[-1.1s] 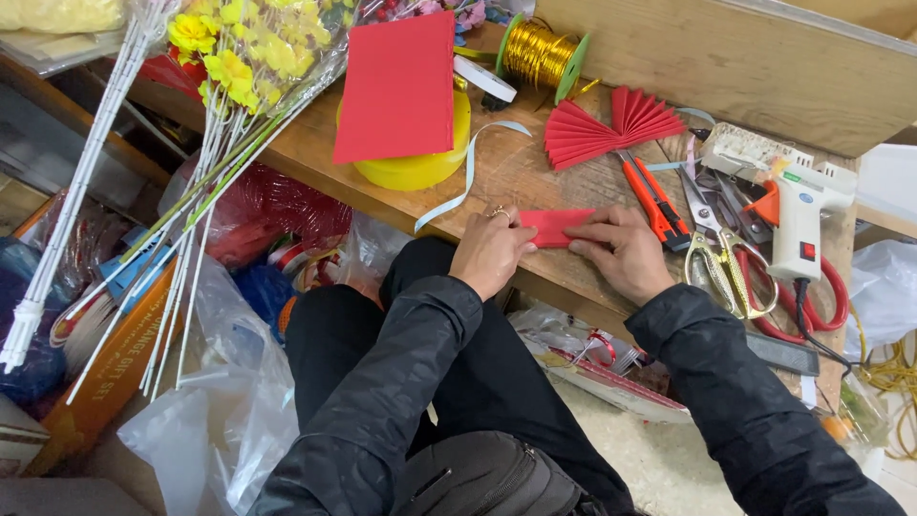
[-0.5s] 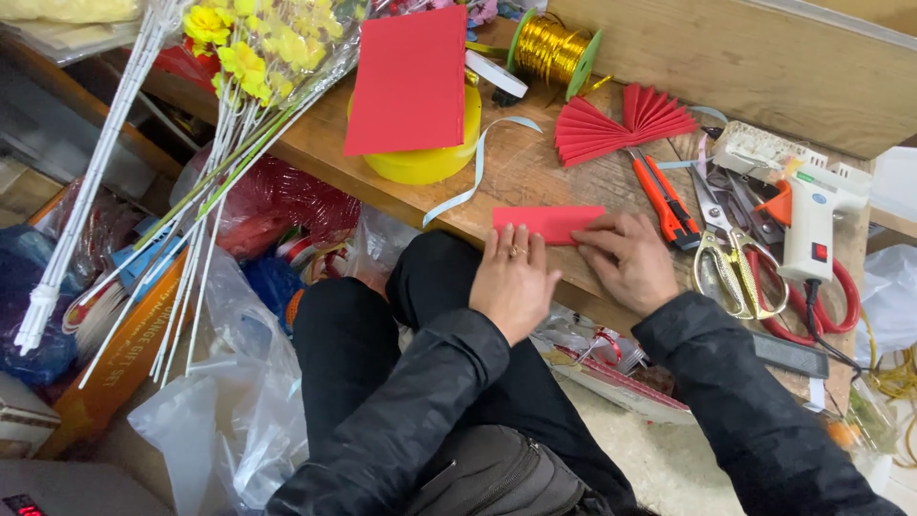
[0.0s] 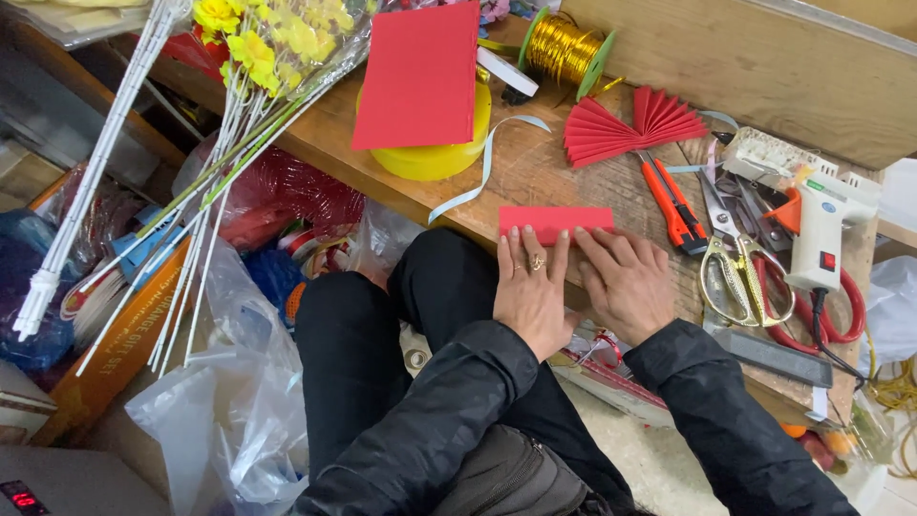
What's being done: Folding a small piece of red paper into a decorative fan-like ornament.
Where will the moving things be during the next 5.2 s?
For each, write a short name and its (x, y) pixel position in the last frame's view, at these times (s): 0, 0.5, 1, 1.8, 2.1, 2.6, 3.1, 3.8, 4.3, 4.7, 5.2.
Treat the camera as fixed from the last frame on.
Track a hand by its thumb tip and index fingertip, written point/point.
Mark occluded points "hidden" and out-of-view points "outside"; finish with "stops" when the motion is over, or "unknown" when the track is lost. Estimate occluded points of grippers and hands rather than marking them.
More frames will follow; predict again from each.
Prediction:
left hand: (583, 321)/(561, 235) (571, 318)/(561, 236) (564, 314)/(562, 236) (593, 272)/(612, 222) (533, 267)/(544, 228) (519, 310)/(513, 224) (517, 294)/(518, 243) (548, 263)/(536, 210) (546, 243)/(557, 222) (542, 231)/(549, 220) (548, 238)/(550, 225)
right hand: (585, 267)/(578, 235) (574, 270)/(572, 234) (574, 270)/(570, 235) (612, 264)/(610, 232) (613, 265)/(610, 231) (617, 267)/(613, 234) (578, 312)/(603, 292) (609, 249)/(605, 227) (599, 239)/(584, 228) (580, 234)/(578, 228) (580, 228)/(576, 213)

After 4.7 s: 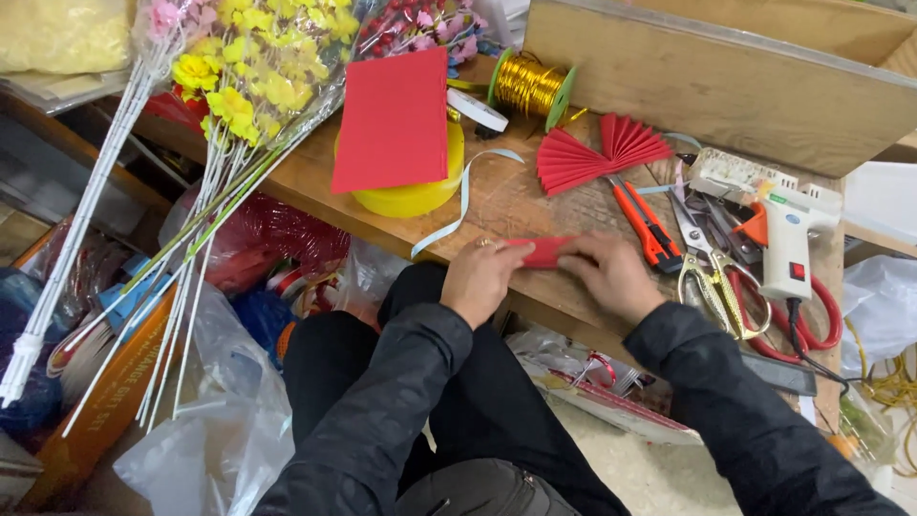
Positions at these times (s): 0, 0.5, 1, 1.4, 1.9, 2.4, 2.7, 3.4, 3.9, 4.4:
left hand: (521, 259)/(527, 247) (529, 264)/(529, 251) (525, 262)/(527, 251) (527, 288)/(530, 244) (557, 318)/(528, 253) (558, 329)/(526, 254) (556, 327)/(527, 254) (542, 326)/(528, 256) (562, 328)/(545, 249) (509, 300)/(511, 245)
right hand: (558, 259)/(556, 253) (558, 253)/(553, 238) (558, 260)/(554, 250) (567, 271)/(553, 257) (553, 282)/(542, 253) (553, 282)/(542, 252) (553, 282)/(542, 252) (542, 284)/(539, 252) (582, 282)/(577, 252) (584, 281)/(580, 250)

